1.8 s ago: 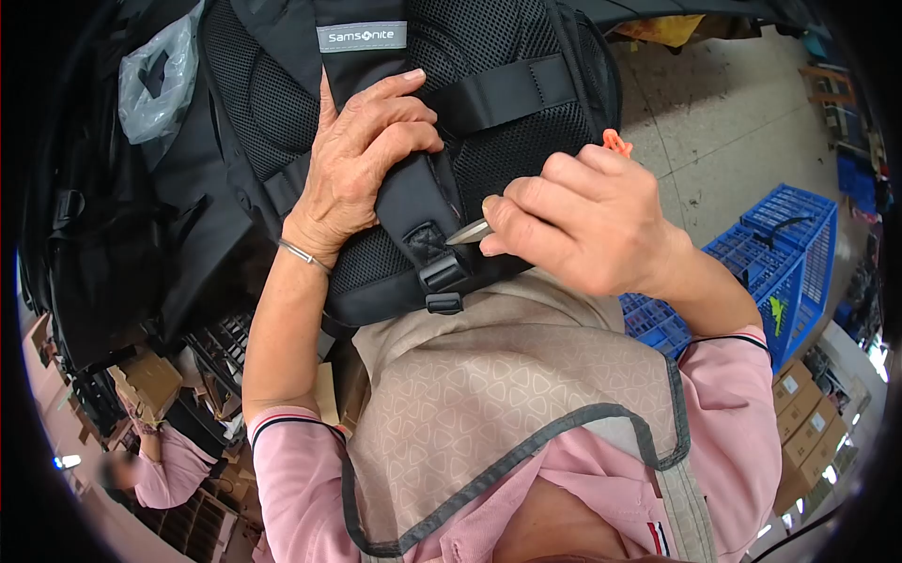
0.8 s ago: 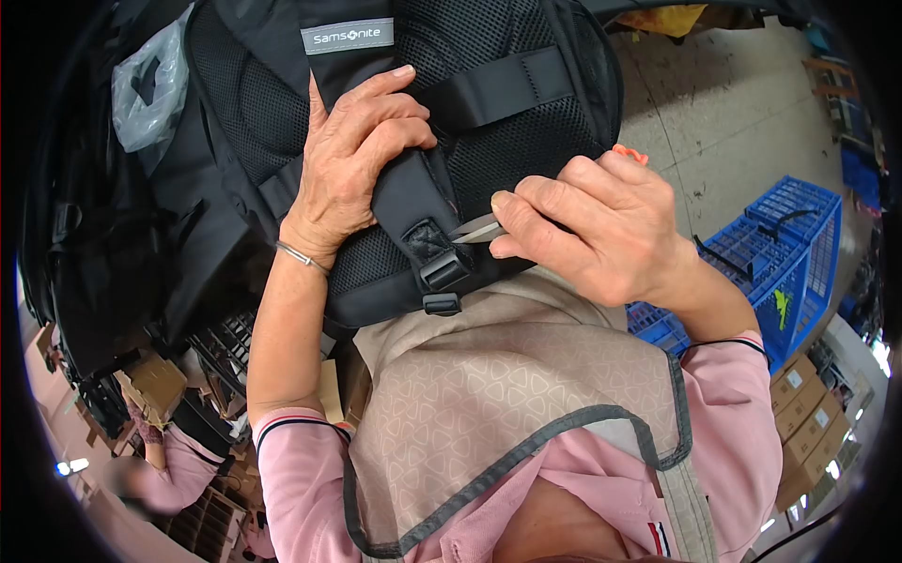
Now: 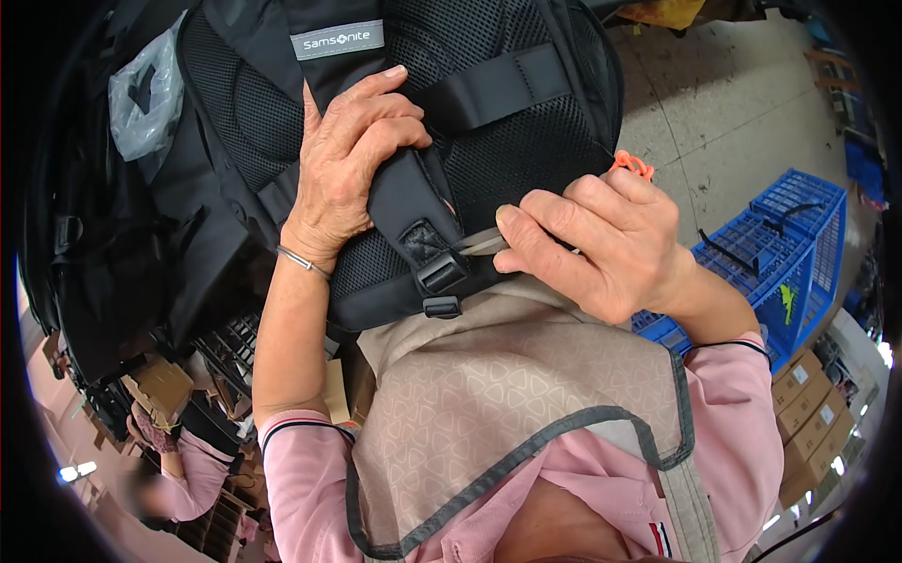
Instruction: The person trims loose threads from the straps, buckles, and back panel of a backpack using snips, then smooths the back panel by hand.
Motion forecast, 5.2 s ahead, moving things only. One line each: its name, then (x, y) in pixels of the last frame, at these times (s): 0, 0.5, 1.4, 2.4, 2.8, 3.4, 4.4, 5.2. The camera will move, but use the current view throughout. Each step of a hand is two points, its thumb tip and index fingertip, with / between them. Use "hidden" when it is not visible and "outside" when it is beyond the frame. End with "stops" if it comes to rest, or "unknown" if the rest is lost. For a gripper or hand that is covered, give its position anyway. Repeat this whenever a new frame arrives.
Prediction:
black Samsonite backpack: (390, 87) (391, 87) (393, 86) (396, 85) (388, 83) (389, 54) (366, 79) (368, 79)
thread snips with orange cord: (502, 236) (501, 230) (482, 223) (468, 131) (608, 53) (671, 217) (526, 139) (517, 134)
left hand: (431, 171)/(424, 143) (436, 172)/(424, 142) (432, 170)/(421, 141) (436, 171)/(422, 143) (443, 185)/(413, 147) (519, 206)/(498, 135) (433, 163)/(443, 141) (439, 166)/(450, 143)
right hand: (520, 235)/(525, 220) (528, 223)/(529, 217) (489, 229)/(509, 211) (504, 123)/(473, 89) (557, 84)/(570, 36) (579, 219)/(604, 147) (511, 153)/(523, 115) (500, 147)/(524, 122)

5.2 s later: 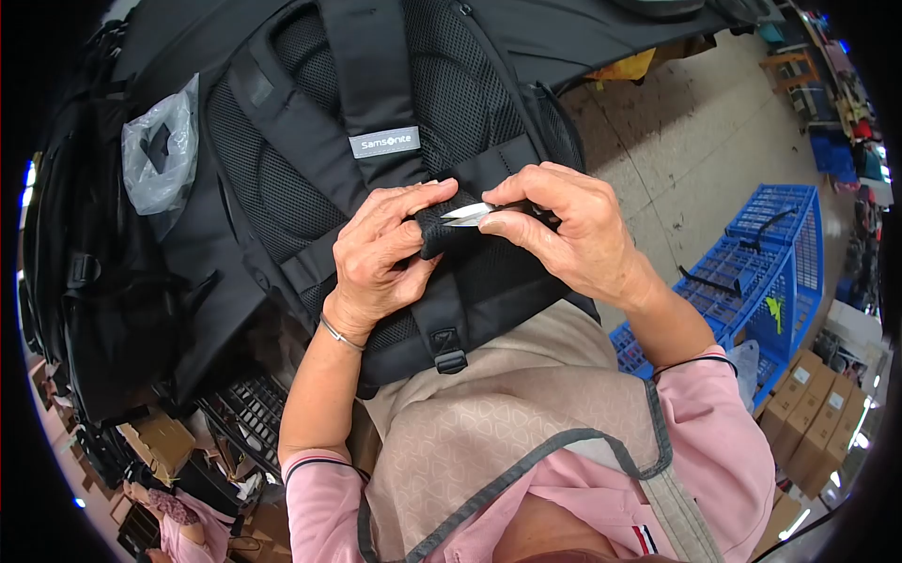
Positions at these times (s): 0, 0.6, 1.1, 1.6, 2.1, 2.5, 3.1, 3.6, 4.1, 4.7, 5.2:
black Samsonite backpack: (378, 169) (434, 179) (507, 199) (468, 180) (465, 181) (466, 182) (458, 184) (462, 183) (464, 184) (499, 199) (461, 187)
thread snips with orange cord: (496, 213) (634, 195) (767, 286) (641, 257) (634, 259) (629, 261) (630, 261) (624, 259) (616, 256) (661, 268) (623, 266)
left hand: (436, 240)/(445, 222) (476, 332)/(570, 288) (626, 251)/(627, 229) (620, 184)/(585, 194) (617, 184)/(582, 193) (617, 185)/(581, 193) (611, 190)/(575, 198) (613, 189)/(576, 199) (612, 188)/(572, 199) (625, 217)/(606, 208) (606, 195)/(586, 193)
right hand: (484, 224)/(501, 202) (616, 206)/(615, 163) (765, 292)/(740, 288) (632, 264)/(644, 242) (630, 273)/(646, 256) (625, 274)/(642, 264) (625, 272)/(639, 262) (622, 271)/(636, 261) (623, 261)/(633, 265) (638, 287)/(650, 253) (615, 279)/(633, 266)

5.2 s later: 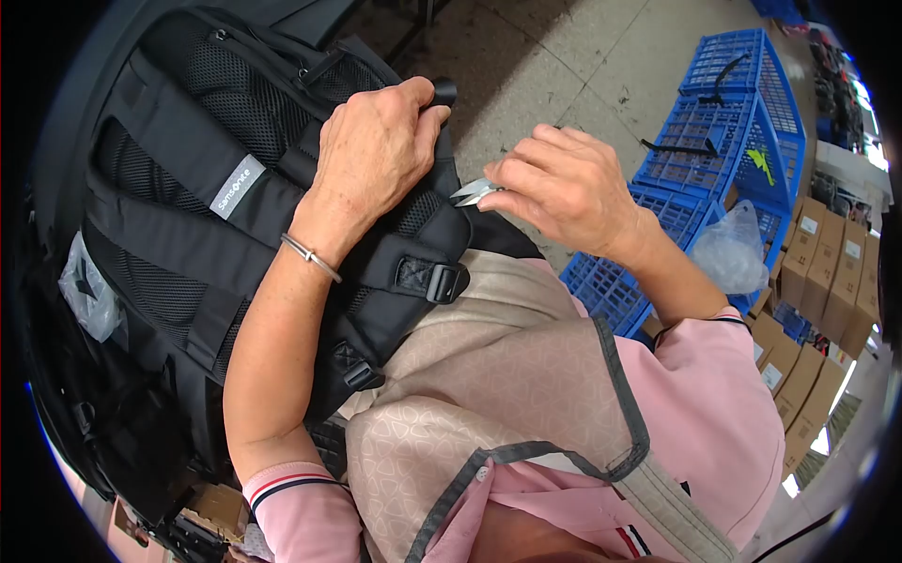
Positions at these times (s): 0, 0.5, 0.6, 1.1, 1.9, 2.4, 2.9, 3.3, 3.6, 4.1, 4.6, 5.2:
black Samsonite backpack: (257, 201) (257, 206) (255, 210) (263, 216) (248, 203) (257, 201) (263, 194) (261, 195) (260, 197) (263, 198) (256, 189) (229, 182)
thread snips with orange cord: (493, 187) (515, 149) (524, 128) (489, 170) (402, 228) (249, 150) (295, 208) (311, 188) (317, 229) (317, 221) (212, 199) (209, 273)
left hand: (436, 109)/(413, 119) (451, 124)/(445, 109) (458, 170)/(454, 95) (375, 144)/(377, 126) (90, 403)/(79, 368) (257, 253)/(271, 227) (267, 254)/(278, 228) (257, 253)/(253, 229) (266, 275)/(269, 285) (280, 264)/(278, 266) (257, 287)/(241, 247) (78, 281)/(73, 272)
right hand: (488, 207)/(506, 182) (495, 170)/(510, 146) (485, 163)/(497, 130) (453, 191)/(449, 154) (381, 223)/(364, 211) (216, 193)/(220, 157) (298, 221)/(298, 190) (307, 203)/(307, 177) (316, 249)/(311, 211) (316, 234)/(321, 206) (202, 257)/(202, 234) (202, 300)/(208, 293)

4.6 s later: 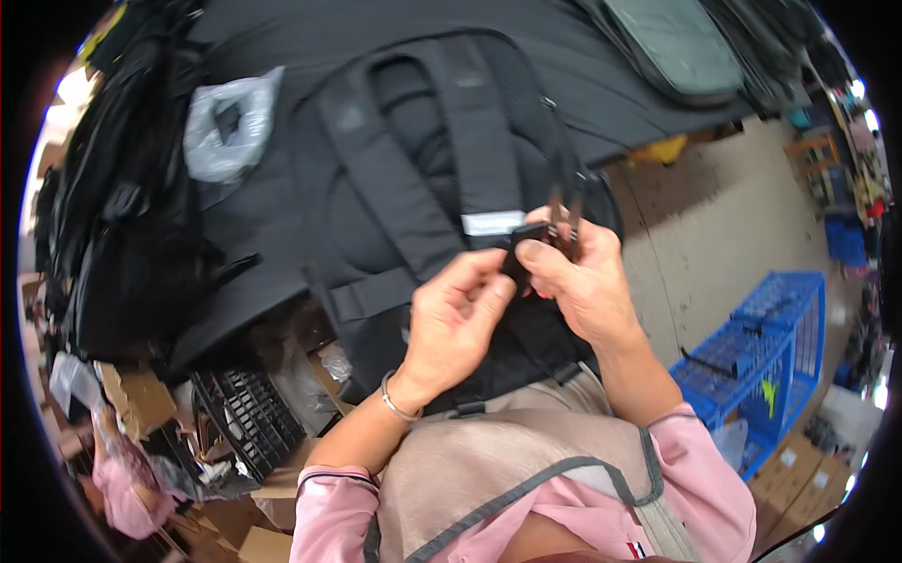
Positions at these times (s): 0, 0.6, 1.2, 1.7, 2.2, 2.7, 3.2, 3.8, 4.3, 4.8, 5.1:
black Samsonite backpack: (451, 211) (443, 190) stops
thread snips with orange cord: (565, 225) (453, 246) (450, 256) (450, 261) (447, 258) (444, 258) (446, 253) (443, 259) (457, 266) (456, 271) (449, 271)
left hand: (512, 289)/(511, 255) (224, 110)/(225, 98) (151, 155)/(197, 74) (185, 139)/(213, 73) (173, 146)/(191, 85) (185, 140)/(196, 84) (172, 150)/(175, 99) (209, 145)/(204, 103) (192, 156)/(181, 110) (171, 175)/(153, 127) (138, 171)/(120, 117)
right hand: (523, 244)/(519, 229) (423, 256)/(418, 255) (423, 267)/(415, 252) (423, 266)/(417, 253) (422, 260)/(419, 255) (422, 261)/(417, 253) (426, 255)/(423, 250) (425, 261)/(418, 255) (435, 272)/(422, 261) (435, 274)/(426, 256) (432, 277)/(424, 265)

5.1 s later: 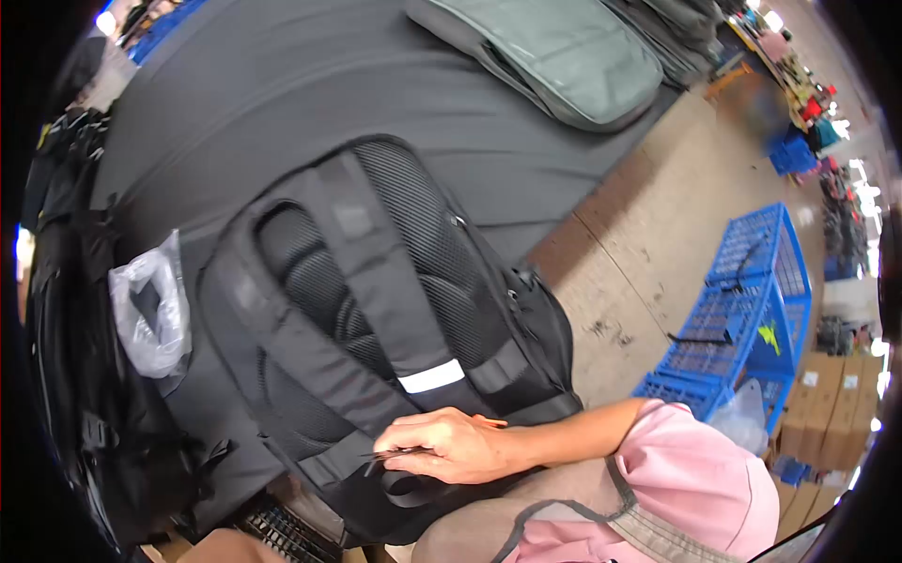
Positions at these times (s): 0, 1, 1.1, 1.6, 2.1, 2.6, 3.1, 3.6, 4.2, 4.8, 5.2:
black Samsonite backpack: (374, 327) (374, 327) (374, 327) (374, 327) (374, 327) (374, 327) (374, 327) (374, 327) (374, 327) (374, 327) (381, 345)
thread snips with orange cord: (406, 453) (381, 457) (383, 455) (382, 456) (388, 449) (413, 447) (411, 442) (416, 440) (415, 441) (417, 443) (466, 523)
small black elastic loop: hidden hidden hidden hidden hidden hidden hidden (149, 294) (138, 286) (229, 428) (412, 530)
right hand: (392, 467)/(381, 454) (393, 467)/(386, 455) (392, 465)/(387, 453) (394, 467)/(391, 454) (394, 461)/(386, 449) (397, 461)/(383, 450) (395, 456)/(378, 449) (398, 456)/(383, 446) (399, 456)/(379, 448) (395, 469)/(392, 461) (431, 533)/(423, 524)

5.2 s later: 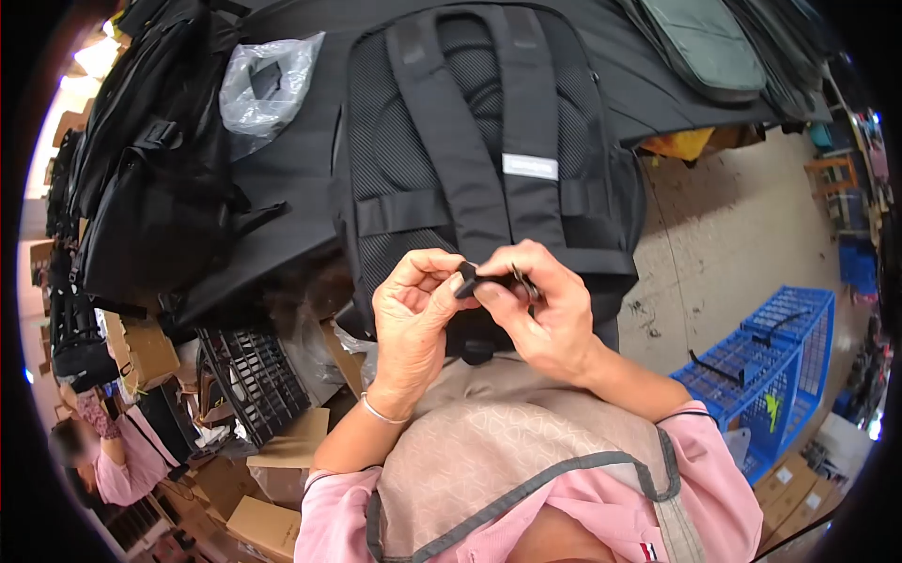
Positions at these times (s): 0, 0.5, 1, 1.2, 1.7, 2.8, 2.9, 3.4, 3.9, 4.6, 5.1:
thread snips with orange cord: (526, 286) (528, 317) (539, 279) (535, 283) (550, 278) (807, 165) (851, 196) (732, 166) (649, 184) (651, 144) (664, 160)
small black elastic loop: (465, 277) (474, 307) (497, 281) (491, 292) (498, 295) (577, 212) hidden hidden hidden hidden hidden
left hand: (457, 281)/(452, 257) (473, 305)/(469, 274) (471, 297)/(479, 273) (475, 292)/(493, 268) (486, 294)/(478, 285) (584, 217)/(591, 203) (561, 219)/(583, 189) (581, 287)/(622, 270) (594, 207)/(617, 153) (604, 175)/(622, 131) (605, 172)/(636, 145)
right hand: (480, 293)/(484, 267) (496, 317)/(485, 290) (495, 301)/(500, 289) (498, 305)/(500, 295) (501, 313)/(518, 308) (803, 148)/(792, 157) (848, 170)/(842, 173) (698, 152)/(698, 147) (616, 184)/(612, 182) (600, 161)/(626, 156) (641, 165)/(643, 138)

